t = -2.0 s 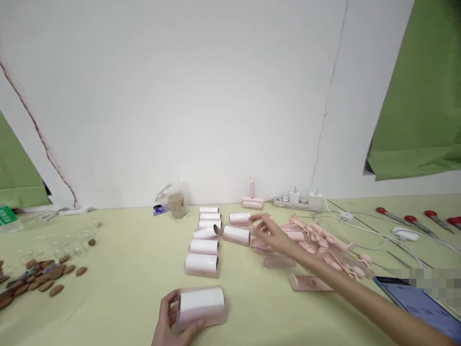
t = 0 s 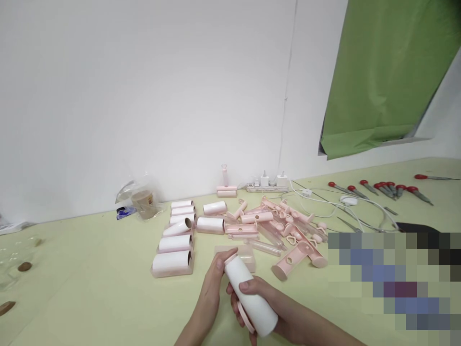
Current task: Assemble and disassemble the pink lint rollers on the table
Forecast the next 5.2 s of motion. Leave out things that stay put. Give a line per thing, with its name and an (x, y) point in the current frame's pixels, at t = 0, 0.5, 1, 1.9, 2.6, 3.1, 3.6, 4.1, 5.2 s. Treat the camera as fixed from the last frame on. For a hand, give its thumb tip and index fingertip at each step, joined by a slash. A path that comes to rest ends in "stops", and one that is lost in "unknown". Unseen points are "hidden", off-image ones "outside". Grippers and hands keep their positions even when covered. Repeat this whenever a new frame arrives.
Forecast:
white adhesive roll: (251, 295) (240, 278) (233, 265) (218, 270) (220, 253) (225, 278) (235, 307) (232, 272) (237, 294)
translucent pink roller cover: (241, 258) (241, 258) (241, 258) (241, 258) (241, 258) (241, 258) (241, 258) hidden (237, 301)
pink roller frame: (290, 261) (290, 261) (290, 261) (290, 261) (238, 259) (240, 286) (253, 322) (248, 264) (237, 278)
translucent pink handle tube: (265, 249) (265, 249) (265, 249) (265, 249) (265, 249) (265, 249) (265, 249) (265, 249) (253, 248)
round pink end cap: (230, 256) (218, 255) (224, 274) (218, 300) (228, 277) hidden hidden hidden hidden
round pink end cap: (245, 317) (237, 299) (245, 247) hidden hidden hidden hidden hidden hidden
left hand: (219, 259)/(235, 250) (224, 263)/(222, 245) (226, 279)/(221, 259) (212, 248)/(216, 244) (215, 235)/(210, 228) (245, 283)/(224, 241) (244, 331)/(247, 287) (246, 288)/(225, 236) (220, 303)/(218, 264)
right hand: (239, 286)/(231, 295) (247, 255)/(230, 277) (249, 260)/(242, 240) (242, 228)/(230, 223) (230, 255)/(232, 243) (247, 258)/(239, 239) (261, 311)/(254, 309) (249, 273)/(240, 258) (257, 247)/(260, 245)

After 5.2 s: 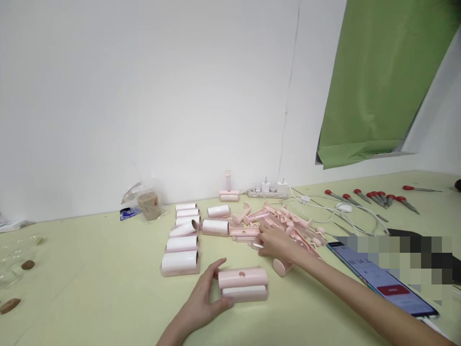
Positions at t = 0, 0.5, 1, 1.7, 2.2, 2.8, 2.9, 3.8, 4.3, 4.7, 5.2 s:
white adhesive roll: (244, 290) (247, 288) (247, 289) (257, 297) (240, 291) (239, 294) (240, 292) (241, 295) (241, 296) (240, 296) (227, 197)
translucent pink roller cover: (245, 297) (246, 295) (247, 296) (258, 304) (241, 299) (241, 300) (241, 299) (242, 301) (242, 303) (241, 303) (227, 199)
pink roller frame: (243, 277) (245, 277) (245, 277) (248, 294) (237, 280) (243, 281) (241, 280) (245, 284) (245, 285) (242, 286) (228, 192)
translucent pink handle tube: (259, 247) (249, 264) (243, 264) (239, 261) (237, 259) (235, 255) (235, 254) (236, 256) (236, 259) (236, 264) (228, 183)
pink heart-shaped handle cap: hidden hidden hidden hidden hidden (254, 217) (244, 226) (234, 238) (237, 237) (235, 246) (229, 171)
left hand: (229, 299)/(225, 263) (231, 299)/(229, 272) (233, 303)/(228, 278) (248, 323)/(236, 309) (229, 304)/(209, 253) (256, 255)/(256, 259) (255, 255)/(256, 258) (253, 264)/(251, 255) (244, 269)/(246, 260) (252, 276)/(247, 268) unknown
right hand: (261, 248)/(264, 246) (255, 266)/(254, 265) (245, 276)/(245, 265) (253, 284)/(252, 284) (266, 215)/(268, 218) (259, 218)/(255, 215) (247, 230)/(242, 218) (228, 244)/(225, 246) (230, 244)/(228, 265) (235, 265)/(226, 248) (226, 173)/(225, 171)

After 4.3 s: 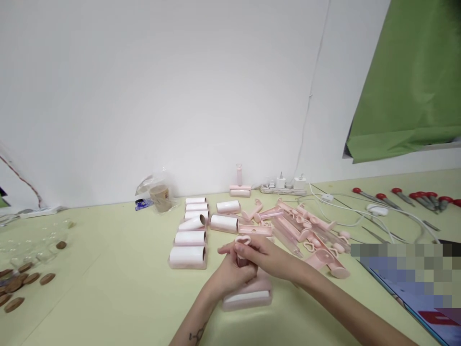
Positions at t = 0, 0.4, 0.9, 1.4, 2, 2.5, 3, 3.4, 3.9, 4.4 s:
white adhesive roll: (247, 297) (246, 298) (237, 193) (239, 196) stops
translucent pink roller cover: (247, 304) (246, 305) (236, 195) (239, 199) stops
pink roller frame: (251, 286) (247, 288) (238, 188) (239, 191) stops
translucent pink handle tube: (243, 259) (242, 266) (238, 178) stops
pink heart-shaped handle cap: (243, 240) (241, 248) (239, 165) (239, 170) stops
white adhesive roll: (187, 255) (187, 255) (187, 255) (185, 257) (242, 252) (256, 253) (275, 242) (266, 250) (259, 277) (250, 262)
translucent pink roller cover: (187, 265) (187, 265) (187, 265) (186, 268) (236, 256) (244, 236) (237, 258) (243, 258) (253, 258) (253, 258)
round pink end cap: hidden hidden hidden hidden hidden hidden (257, 235) (248, 238) (240, 239) (228, 236)
round pink end cap: hidden hidden hidden hidden hidden (241, 265) (255, 251) (249, 260) (252, 302) (245, 285)
left hand: (251, 272)/(253, 262) (258, 281)/(254, 272) unknown
right hand: (235, 248)/(232, 269) (240, 270)/(231, 250) (236, 167)/(236, 166) (235, 177)/(236, 170) (250, 237)/(233, 239) (253, 239)/(241, 248) (269, 232)/(257, 233) (258, 242)/(251, 240) (248, 269)/(241, 285) (252, 249)/(239, 267)

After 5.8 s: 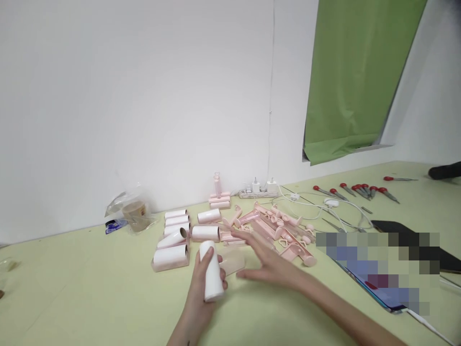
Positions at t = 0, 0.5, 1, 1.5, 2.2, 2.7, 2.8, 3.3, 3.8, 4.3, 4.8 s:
white adhesive roll: (211, 271) (207, 270) (201, 269) (207, 269) (236, 291) (228, 298) (223, 279) (248, 241) (240, 287) (245, 284) (245, 285)
translucent pink roller cover: (233, 263) (233, 263) (233, 263) (233, 263) (233, 263) (233, 263) (233, 263) (233, 263) (243, 291) stops
pink roller frame: (290, 255) (266, 248) (216, 259) (221, 267) (249, 305) (240, 310) (236, 281) (260, 237) (232, 274) (242, 273) (241, 272)
left hand: (215, 249)/(213, 249) (206, 249)/(201, 246) (197, 248)/(198, 247) (203, 248)/(199, 239) (244, 322)/(244, 274) (231, 326)/(237, 274) (230, 300)/(230, 253) (222, 273)/(202, 238) (238, 296)/(224, 260) (235, 299)/(235, 268) (235, 295)/(227, 256)
right hand: (245, 281)/(233, 240) (263, 238)/(261, 234) (216, 243)/(208, 233) (216, 247)/(211, 236) (258, 295)/(253, 288) (254, 305)/(245, 291) (249, 299)/(236, 273) (255, 228)/(249, 218) (231, 280)/(223, 271) (234, 228)/(234, 228) (254, 230)/(259, 230)

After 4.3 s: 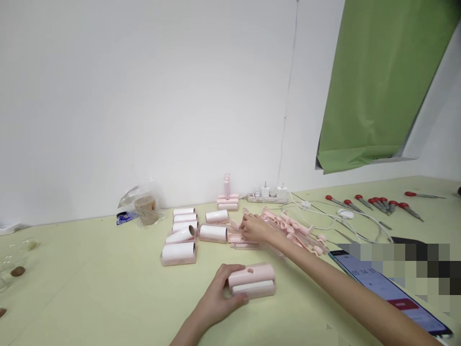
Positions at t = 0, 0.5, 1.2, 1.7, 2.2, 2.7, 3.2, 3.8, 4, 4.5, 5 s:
white adhesive roll: (254, 287) (253, 288) (254, 288) (253, 287) (257, 296) (266, 308) (242, 310) stops
translucent pink roller cover: (254, 294) (253, 293) (255, 295) (254, 294) (259, 301) (261, 337) (245, 320) stops
pink roller frame: (251, 275) (251, 274) (251, 275) (251, 275) (249, 286) (256, 304) (240, 295) (248, 297) stops
translucent pink handle tube: hidden hidden (253, 252) (251, 255) (251, 260) (260, 273) (239, 276) (238, 267) stops
pink heart-shaped handle cap: hidden hidden hidden hidden hidden hidden hidden hidden (281, 239) (240, 255) (240, 250)
left hand: (243, 300)/(244, 270) (243, 297)/(235, 257) (246, 296)/(236, 260) (245, 297)/(236, 263) (252, 309)/(232, 269) (267, 328)/(235, 287) (226, 331)/(211, 267) (252, 273)/(253, 283) (252, 272)/(255, 282) (252, 274)/(257, 281) (250, 277)/(256, 268)
right hand: (242, 230)/(242, 230) (263, 234)/(269, 235) (255, 257)/(248, 243) (259, 263)/(253, 250) (248, 266)/(246, 255) (253, 273)/(261, 266) (265, 227)/(265, 230) (297, 248)/(293, 251) (278, 236)/(278, 242) (242, 247)/(243, 250) (234, 256)/(232, 263)

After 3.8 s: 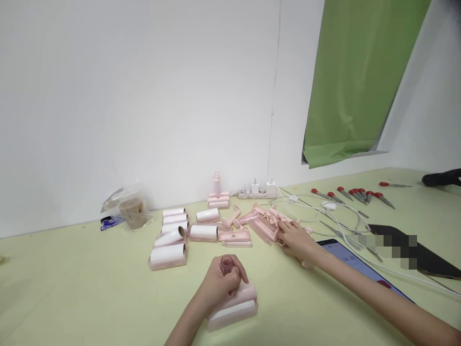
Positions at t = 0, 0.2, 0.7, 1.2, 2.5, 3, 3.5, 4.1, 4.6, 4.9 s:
white adhesive roll: (233, 311) (234, 312) (233, 313) (234, 311) (243, 313) (241, 314) (203, 217) (198, 202) stops
translucent pink roller cover: (233, 319) (234, 320) (234, 322) (235, 320) (245, 320) (244, 318) (203, 221) (197, 205) stops
pink roller frame: (238, 295) (239, 296) (236, 298) (238, 297) (241, 299) (240, 303) (204, 206) (197, 198) stops
translucent pink handle tube: (228, 266) (227, 266) (229, 270) (229, 268) hidden (231, 288) (206, 190) (195, 188) (199, 187) (199, 187)
pink heart-shaped handle cap: hidden (270, 235) (227, 255) (228, 249) (227, 257) (228, 261) (211, 172) (194, 179) (197, 177) (197, 177)
white adhesive roll: (168, 255) (168, 255) (168, 255) (168, 255) (168, 255) (168, 255) (166, 252) (173, 260) (218, 249) (238, 255)
translucent pink roller cover: (169, 264) (169, 264) (169, 264) (169, 264) (169, 264) (169, 264) (171, 262) (174, 270) (213, 251) (224, 246)
left hand: (242, 271)/(243, 281) (242, 271)/(245, 280) (242, 272)/(246, 278) (239, 275)/(245, 266) (224, 258)/(232, 269) (211, 260)/(233, 284) (165, 243)/(155, 234) (168, 266)/(156, 259) (218, 231)/(211, 228) (235, 225)/(228, 225)
right hand: (286, 242)/(282, 245) (267, 232)/(268, 238) (230, 247)/(231, 249) (222, 257)/(221, 264) (224, 277)/(197, 271) (225, 282)/(218, 263) (207, 184)/(205, 185) (192, 183)/(193, 179) (228, 243)/(216, 243) (239, 239)/(224, 251)

